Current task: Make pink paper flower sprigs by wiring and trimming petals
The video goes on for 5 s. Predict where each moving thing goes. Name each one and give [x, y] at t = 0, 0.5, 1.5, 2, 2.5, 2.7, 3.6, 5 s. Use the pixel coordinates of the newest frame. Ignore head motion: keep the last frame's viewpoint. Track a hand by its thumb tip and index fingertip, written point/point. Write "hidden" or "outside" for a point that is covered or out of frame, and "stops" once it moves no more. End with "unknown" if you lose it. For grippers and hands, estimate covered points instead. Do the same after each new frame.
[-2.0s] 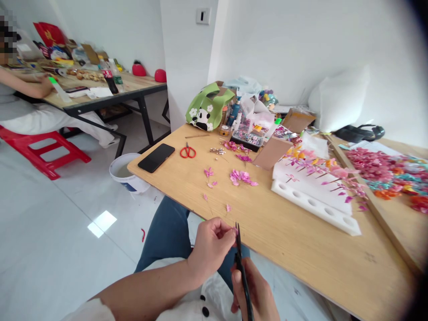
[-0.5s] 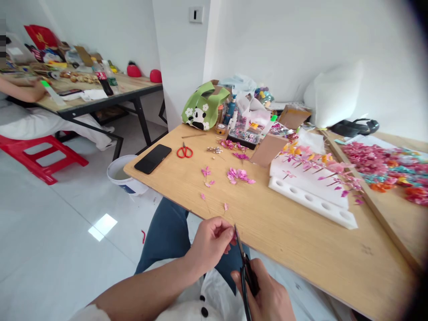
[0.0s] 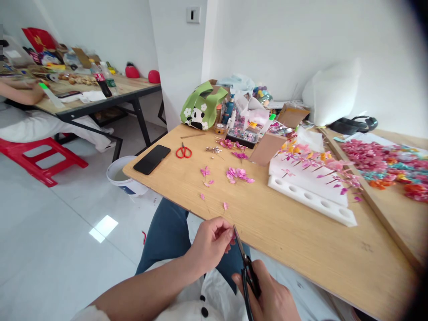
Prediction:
large black scissors: [247, 265] [249, 265] [255, 266] [268, 260] [292, 234] [295, 236] stops
pink petal on wire: [233, 232] [235, 234] [238, 237] [240, 237] [239, 233] [240, 236] [227, 236] [223, 215]
left hand: [236, 228]/[235, 239] [239, 231]/[237, 241] [246, 234]/[242, 244] [245, 232]/[243, 240] [243, 236]/[241, 235] [244, 238]/[245, 236] [224, 234]/[227, 233] [223, 215]/[224, 223]
right hand: [237, 274]/[251, 286] [242, 277]/[254, 288] [246, 278]/[259, 282] [263, 270]/[277, 277] [296, 241]/[294, 243] [259, 246]/[257, 237] [233, 239]/[231, 245] [230, 218]/[222, 215]

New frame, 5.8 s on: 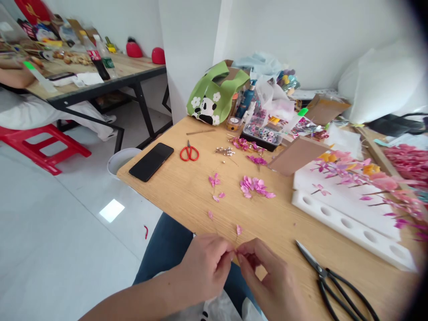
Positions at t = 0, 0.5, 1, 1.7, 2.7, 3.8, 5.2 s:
pink petal on wire: [235, 251] [237, 260] [237, 252] [233, 244] [236, 248] [235, 245] [235, 241]
left hand: [231, 255]/[235, 264] [243, 262]/[235, 271] [236, 248]/[227, 257] [233, 247]/[233, 244] [232, 249]/[237, 248] [225, 244]/[232, 249] [233, 243]/[235, 249]
right hand: [241, 256]/[238, 264] [248, 266]/[237, 272] [251, 262]/[238, 259] [234, 249]/[233, 247] [240, 244]/[237, 242] [239, 250]/[232, 253] [239, 246]/[232, 242]

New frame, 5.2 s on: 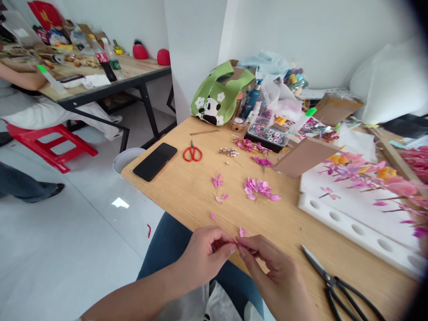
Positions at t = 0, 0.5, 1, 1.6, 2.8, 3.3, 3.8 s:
pink petal on wire: [237, 243] [236, 245] [240, 244] [241, 242] [270, 228] stops
left hand: [235, 246]/[237, 252] [237, 246]/[241, 251] [236, 247]/[243, 249] [237, 245]/[244, 250] [224, 197]/[224, 200] [223, 196]/[223, 202] [224, 195]/[227, 199]
right hand: [241, 249]/[234, 245] [245, 255]/[236, 248] [246, 258]/[239, 251] [249, 254]/[241, 249] [273, 228]/[270, 227] [277, 229]/[274, 229] [268, 219]/[263, 218]

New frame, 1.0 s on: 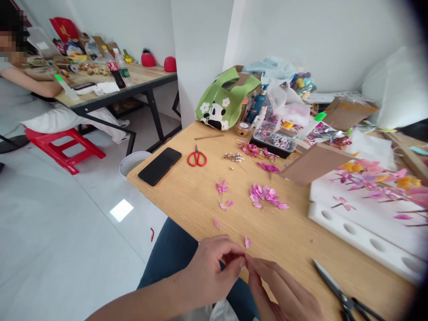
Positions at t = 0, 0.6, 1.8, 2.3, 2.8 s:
pink petal on wire: [245, 257] [247, 255] [278, 239] stops
left hand: [242, 260]/[249, 263] [242, 257]/[250, 263] [229, 205]/[229, 208] [227, 203]/[228, 210] [228, 202]/[232, 207]
right hand: [252, 273]/[244, 265] [255, 268]/[247, 262] [282, 239]/[278, 238] [285, 241]/[282, 241] [276, 230]/[270, 229]

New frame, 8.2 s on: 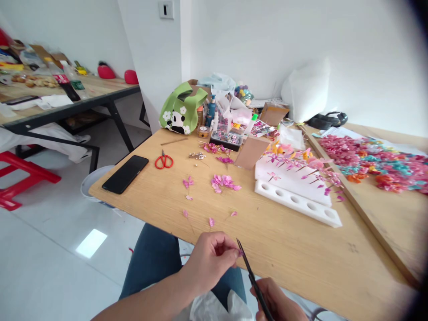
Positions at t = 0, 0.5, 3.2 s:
large black scissors: hidden [273, 263] [271, 236]
pink petal on wire: [239, 253] [243, 255] [254, 239]
left hand: [241, 251]/[239, 259] [247, 257]/[249, 259] [185, 216]/[185, 217]

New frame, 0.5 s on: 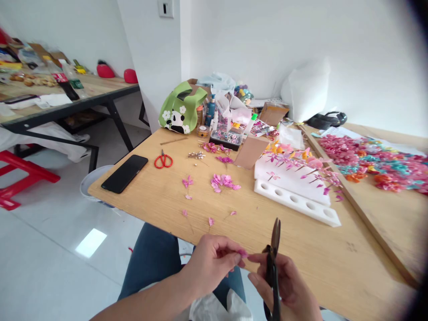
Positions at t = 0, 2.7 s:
large black scissors: [272, 263] [271, 236]
pink petal on wire: [243, 254] [254, 239]
left hand: [247, 256]/[248, 258] [185, 216]/[184, 216]
right hand: [252, 269]/[258, 260] [256, 244]/[267, 234]

